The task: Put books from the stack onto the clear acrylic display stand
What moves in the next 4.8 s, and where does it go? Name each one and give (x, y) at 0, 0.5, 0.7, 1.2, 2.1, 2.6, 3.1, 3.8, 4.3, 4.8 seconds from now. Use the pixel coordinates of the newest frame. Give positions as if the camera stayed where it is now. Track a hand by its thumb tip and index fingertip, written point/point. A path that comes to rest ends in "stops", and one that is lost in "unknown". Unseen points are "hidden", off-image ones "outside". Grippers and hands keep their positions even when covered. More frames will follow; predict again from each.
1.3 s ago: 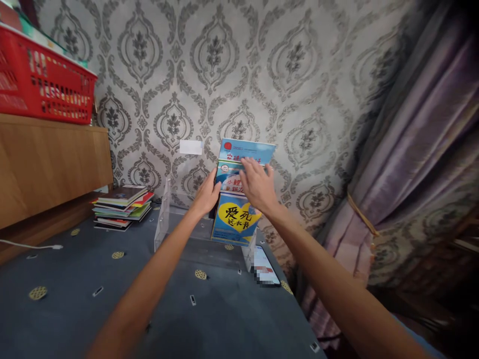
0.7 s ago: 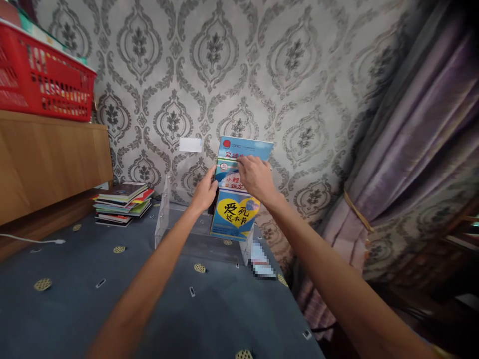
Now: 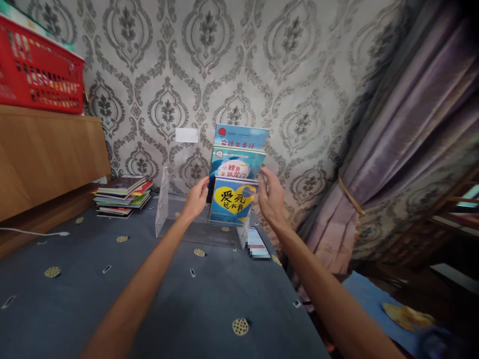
left hand: (206, 188)/(210, 176) (213, 192)/(217, 173) (211, 190)/(220, 175) (212, 186)/(221, 177) (211, 196)/(217, 178) (211, 196)/(218, 177) (208, 194)/(217, 179) (208, 197)/(213, 179) (206, 206)/(214, 195) (182, 222)/(193, 216)
right hand: (260, 178)/(257, 167) (250, 188)/(245, 179) (248, 187)/(242, 181) (246, 187)/(241, 182) (226, 186)/(220, 179) (227, 186)/(219, 180) (228, 187)/(219, 181) (227, 187)/(218, 178) (226, 187)/(218, 178) (217, 242)/(205, 235)

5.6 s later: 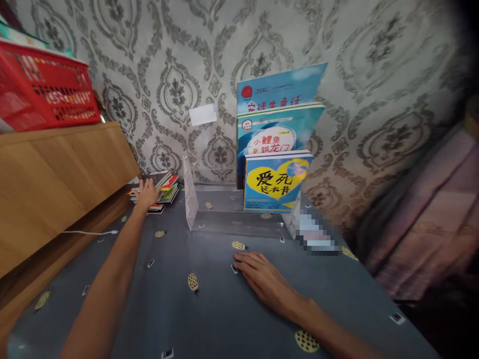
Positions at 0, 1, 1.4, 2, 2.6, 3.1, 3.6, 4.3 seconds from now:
purple paperback with brown back cover: (152, 182) (151, 183) (153, 185) (157, 210) (162, 247) (163, 261) (199, 305) (239, 318)
left hand: (159, 188)/(152, 180) (155, 192)/(154, 189) (159, 194)/(155, 189) (158, 225)/(163, 211) (168, 242)/(170, 233) (169, 236)/(168, 227) (204, 267)/(206, 250) (220, 264)/(223, 248)
right hand: (245, 271)/(230, 269) (244, 272)/(231, 267) (244, 272)/(231, 268) (244, 272)/(230, 269) (242, 273)/(230, 268) (242, 273)/(230, 268) (240, 274)/(229, 266) (251, 289)/(244, 264)

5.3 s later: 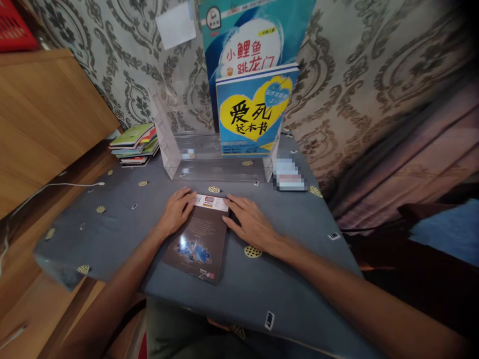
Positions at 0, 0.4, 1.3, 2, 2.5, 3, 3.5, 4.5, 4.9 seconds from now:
purple paperback with brown back cover: (199, 236) (199, 237) (201, 236) (199, 233) (193, 224) (193, 227) (192, 228) (189, 274) (186, 270)
left hand: (193, 201)/(197, 194) (211, 206)/(216, 197) (219, 215)/(228, 207) (211, 281)/(223, 240) (229, 239)/(230, 221) (195, 222)/(207, 211) (197, 225)/(207, 214) (180, 322)/(197, 273) (181, 306)/(192, 270)
right hand: (224, 217)/(221, 202) (235, 205)/(226, 192) (235, 209)/(223, 200) (221, 214)/(213, 203) (196, 195)/(183, 193) (204, 274)/(191, 252) (221, 262)/(211, 239) (234, 322)/(212, 301) (234, 291)/(213, 280)

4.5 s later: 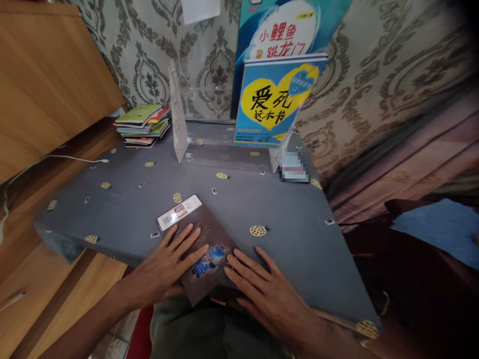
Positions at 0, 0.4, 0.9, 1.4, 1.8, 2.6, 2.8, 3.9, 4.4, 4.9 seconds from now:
purple paperback with brown back cover: (198, 247) (200, 241) (215, 198) (214, 201) (214, 209) (215, 211) (213, 211) (212, 211) (209, 211) (198, 202)
left hand: (187, 289)/(207, 246) (196, 270)/(205, 242) (198, 185)/(185, 201) (203, 159)/(201, 165) (198, 180)/(197, 183) (199, 187)/(203, 176) (198, 187)/(204, 176) (222, 194)/(235, 186) (238, 202)/(235, 191) (229, 199)/(226, 197)
right hand: (240, 287)/(221, 269) (244, 260)/(226, 249) (249, 211)/(234, 192) (241, 158)/(233, 150) (229, 173)/(222, 171) (239, 181)/(230, 177) (240, 181)/(231, 177) (240, 180)/(233, 175) (243, 175)/(236, 174) (239, 177)/(233, 181)

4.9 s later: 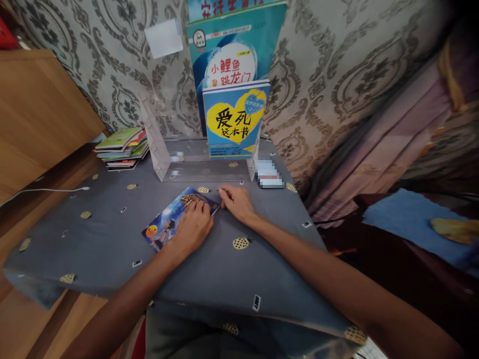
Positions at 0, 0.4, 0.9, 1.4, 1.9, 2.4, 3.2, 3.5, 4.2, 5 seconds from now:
left hand: (211, 214)/(209, 212) (210, 210)/(208, 212) (210, 212)/(209, 212) (201, 227)/(199, 216) (190, 268)/(194, 228) (194, 253)/(192, 234) (185, 241)/(192, 232) (191, 252)/(191, 235) (194, 211)/(200, 201) (166, 208)/(165, 198)
right hand: (218, 191)/(214, 195) (222, 186)/(215, 187) (220, 189)/(212, 189) (213, 199)/(211, 202) (204, 194)/(196, 193) (202, 206)/(192, 202) (196, 221)/(186, 219) (191, 236)/(184, 237) (188, 262)/(191, 264) (189, 254)/(186, 255)

